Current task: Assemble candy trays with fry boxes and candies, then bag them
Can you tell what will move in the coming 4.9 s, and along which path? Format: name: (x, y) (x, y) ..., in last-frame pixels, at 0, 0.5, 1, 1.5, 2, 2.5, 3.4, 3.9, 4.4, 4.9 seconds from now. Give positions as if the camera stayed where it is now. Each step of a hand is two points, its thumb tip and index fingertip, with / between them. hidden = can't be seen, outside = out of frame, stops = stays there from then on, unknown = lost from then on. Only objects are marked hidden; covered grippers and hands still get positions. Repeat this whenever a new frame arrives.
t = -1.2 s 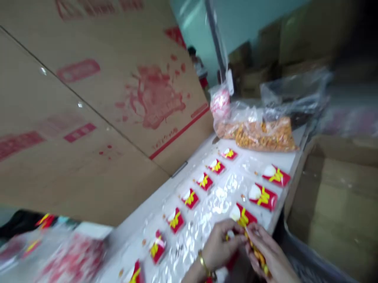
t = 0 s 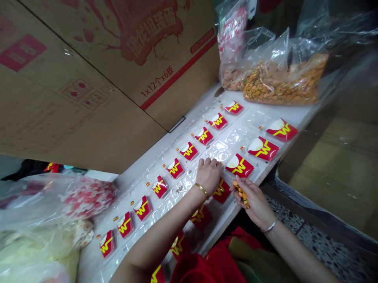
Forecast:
handful of mini burger candies: (242, 194) (227, 222) (220, 214) (212, 228) (194, 251) (191, 249) (197, 237) (184, 260) (179, 266) (178, 273)
mini burger candy: hidden (198, 192) (203, 189) (207, 186) stops
left hand: (220, 170)/(221, 168) (200, 194)/(201, 193) (203, 190)/(203, 188) (210, 222)/(209, 214) (185, 238)/(189, 230) (179, 233)/(184, 235) (180, 219)/(183, 208) (167, 250)/(171, 243) (163, 246)/(166, 238) (160, 265)/(161, 248)
right hand: (239, 179)/(237, 184) (223, 205)/(220, 207) (217, 194)/(210, 198) (206, 207)/(200, 205) (187, 229)/(190, 236) (185, 229)/(187, 240) (189, 219)/(194, 220) (171, 240)/(180, 240) (165, 254)/(172, 252) (163, 260)/(173, 252)

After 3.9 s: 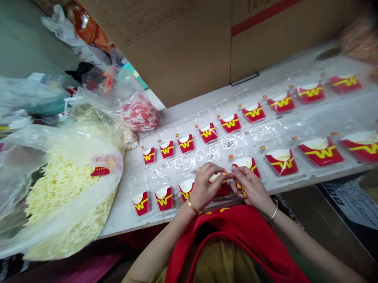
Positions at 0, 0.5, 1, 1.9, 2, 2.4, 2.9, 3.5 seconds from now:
handful of mini burger candies: (241, 189) (230, 191) (227, 195) (200, 204) (198, 202) (187, 209) (178, 213) (172, 219)
mini burger candy: (224, 173) hidden hidden (205, 173) stops
left hand: (224, 175)/(225, 172) (205, 173)/(206, 169) (206, 183)/(208, 173) (175, 188)/(178, 181) (174, 189)/(177, 180) (173, 205)/(177, 203) (151, 194)/(154, 193) (154, 194)/(157, 193)
right hand: (235, 169)/(235, 174) (221, 177)/(219, 180) (217, 180)/(220, 180) (187, 190)/(186, 191) (187, 189)/(184, 187) (171, 196)/(173, 187) (172, 204)/(168, 197) (160, 209)/(162, 202)

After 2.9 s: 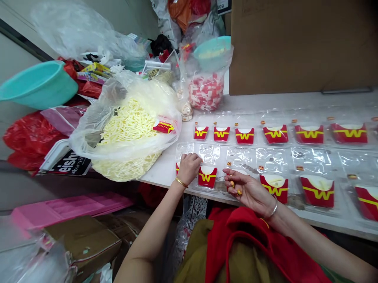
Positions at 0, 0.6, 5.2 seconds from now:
right hand: (231, 178)/(226, 171) (221, 177)/(218, 172) outside

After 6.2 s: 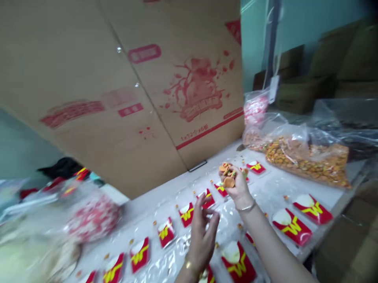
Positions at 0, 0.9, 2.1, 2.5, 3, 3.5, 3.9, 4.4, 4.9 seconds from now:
handful of pizza-shaped candies: (227, 175) outside hidden outside outside outside outside outside (154, 273)
pizza-shaped candy: hidden outside (92, 268) stops
pizza-shaped candy: hidden hidden hidden (104, 270) (113, 260) (119, 252) stops
pizza-shaped candy: hidden hidden hidden hidden hidden hidden (133, 268) (142, 240) (142, 237)
right hand: (230, 167)/(231, 166) outside unknown

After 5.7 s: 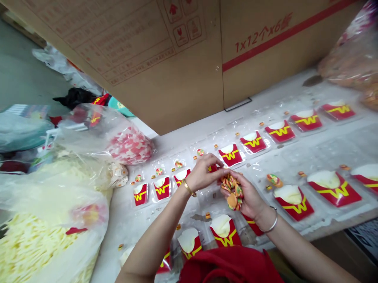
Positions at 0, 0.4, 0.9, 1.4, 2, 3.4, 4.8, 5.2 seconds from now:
handful of pizza-shaped candies: (232, 192) (239, 186) (250, 184) (260, 177) (277, 172) (322, 159) (357, 149) (365, 150)
pizza-shaped candy: hidden hidden (224, 147) (223, 140) hidden (225, 133) stops
pizza-shaped candy: hidden hidden hidden hidden hidden hidden (311, 105) (294, 101)
left hand: (225, 167)/(223, 166) (234, 162)/(228, 165) (226, 148)/(228, 145) (229, 140)/(228, 141) (246, 126)/(246, 129) (272, 112)/(270, 112) (323, 105)/(315, 107) (295, 102)/(296, 107)
right hand: (231, 171)/(226, 175) (235, 169)/(231, 171) (245, 164)/(239, 166) (259, 160)/(250, 154) (280, 155)/(270, 148) (330, 146)/(326, 141) (366, 130)/(347, 133) (374, 132)/(353, 128)

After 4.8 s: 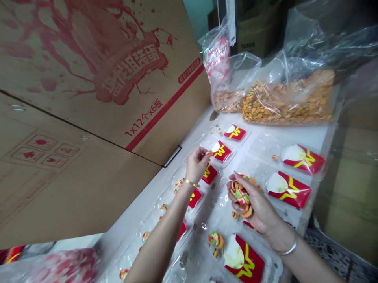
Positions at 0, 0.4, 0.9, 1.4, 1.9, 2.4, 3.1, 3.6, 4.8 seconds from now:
handful of pizza-shaped candies: (242, 197) (249, 194) (254, 194) (259, 172) (260, 181) (271, 186) (282, 184) (322, 192) (317, 230)
pizza-shaped candy: (209, 153) (208, 144) stops
pizza-shaped candy: hidden hidden hidden hidden (252, 165) (221, 124) (229, 121) stops
pizza-shaped candy: hidden hidden hidden hidden hidden hidden (271, 158) (278, 146) (278, 149)
left hand: (212, 155)/(210, 156) (206, 147)/(211, 149) (252, 174)/(250, 173) (250, 163)/(246, 170) (254, 171)/(247, 171) (221, 124)/(219, 125) (277, 156)/(274, 157) (281, 143)/(281, 144) (265, 172)/(261, 172)
right hand: (237, 178)/(233, 180) (245, 174)/(235, 171) (250, 166)/(241, 197) (251, 165)/(250, 170) (254, 161)/(251, 174) (267, 164)/(251, 164) (280, 159)/(264, 166) (321, 167)/(301, 166) (317, 200)/(301, 207)

